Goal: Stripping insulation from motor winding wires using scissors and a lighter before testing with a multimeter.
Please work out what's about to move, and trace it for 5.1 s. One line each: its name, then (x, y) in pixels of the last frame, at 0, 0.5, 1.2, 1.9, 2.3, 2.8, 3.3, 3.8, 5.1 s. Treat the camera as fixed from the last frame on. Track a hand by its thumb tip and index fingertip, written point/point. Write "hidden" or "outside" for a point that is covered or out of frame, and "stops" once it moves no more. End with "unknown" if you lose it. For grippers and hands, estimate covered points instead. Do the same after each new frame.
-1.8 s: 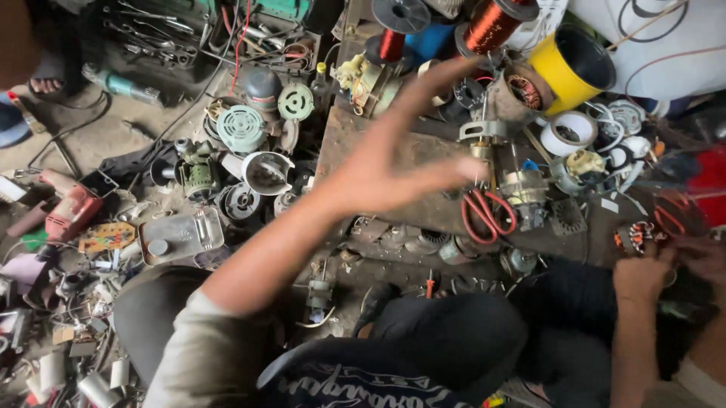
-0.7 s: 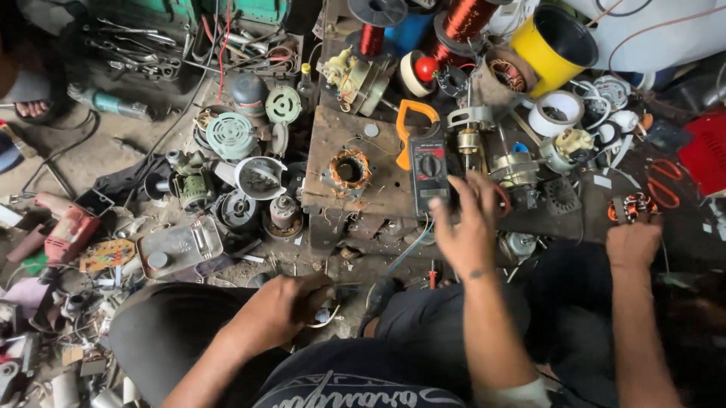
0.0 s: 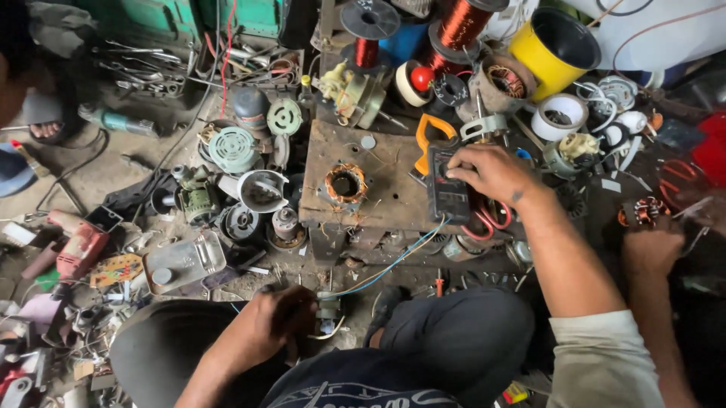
blue test lead wire: (383, 272) (395, 278) (476, 288) (447, 268) (452, 268) (449, 269) (451, 267) (456, 268) (471, 265)
pale yellow test lead wire: (372, 278) (380, 286) (450, 262) (341, 290) (344, 297) (356, 300) (352, 295) (365, 292) (445, 240)
left hand: (313, 310)/(316, 314) (317, 311)/(321, 310) (334, 314)/(337, 305) (333, 279)/(335, 281) (322, 265)/(328, 270) (338, 276)/(344, 278) (340, 269)/(347, 268) (351, 250)/(353, 246) (371, 262)/(368, 254)
right hand: (456, 173)/(452, 166) (422, 201)/(419, 179) (351, 309)/(341, 295) (351, 295)/(350, 296) (362, 276)/(352, 276) (357, 246)/(359, 241) (358, 249)/(358, 248) (364, 248)/(365, 237) (382, 266)/(382, 263)

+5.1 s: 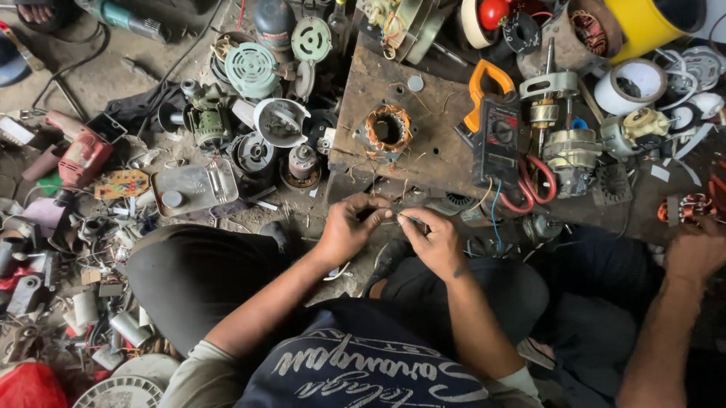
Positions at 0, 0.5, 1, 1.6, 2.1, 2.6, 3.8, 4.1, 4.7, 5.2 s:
blue test lead wire: (497, 236) (486, 203) (413, 224) (390, 208) hidden hidden (402, 221) (398, 222) (407, 219) (406, 218)
pale yellow test lead wire: (476, 205) (415, 239) (410, 239) (406, 240) (403, 242) (399, 244) stops
left hand: (390, 215)/(388, 206) (378, 204)/(377, 204) (380, 202)/(378, 200) (380, 200)/(378, 197) (371, 197)/(373, 194) (373, 202)/(372, 195) (368, 194)/(367, 196) (367, 194)/(366, 194) (366, 198)/(366, 197) (370, 199)/(372, 201)
right hand: (400, 221)/(401, 218) (435, 205)/(427, 192) (417, 173)/(423, 155) (410, 157)/(416, 149) (403, 158)/(404, 155) (413, 170)/(419, 165) (420, 169)/(422, 155) (422, 167)/(420, 165) (427, 168)/(426, 166) (428, 169)/(425, 170)

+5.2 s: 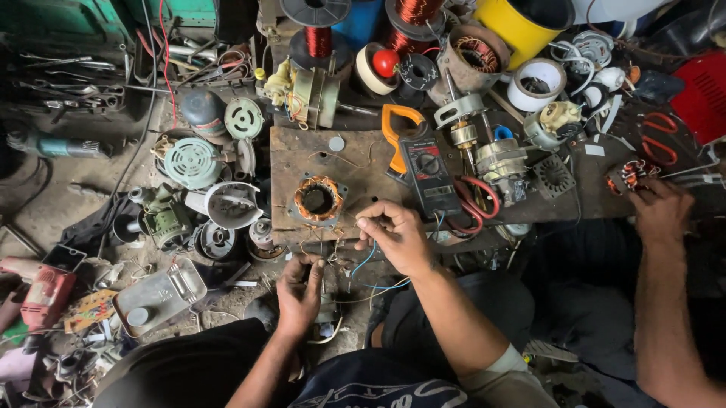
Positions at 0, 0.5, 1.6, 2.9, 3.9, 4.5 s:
pale yellow test lead wire: (357, 300) (357, 301) (378, 282) hidden hidden hidden
left hand: (319, 262)/(322, 263) (321, 267)/(323, 267) (332, 291)/(327, 271) (305, 226)/(306, 229) (312, 227)/(312, 231) (300, 222)/(304, 220)
right hand: (358, 220)/(356, 222) (358, 225)/(358, 224) (370, 209)/(366, 195) (325, 218)/(325, 213) (343, 228)/(340, 223) (334, 216)/(334, 222)

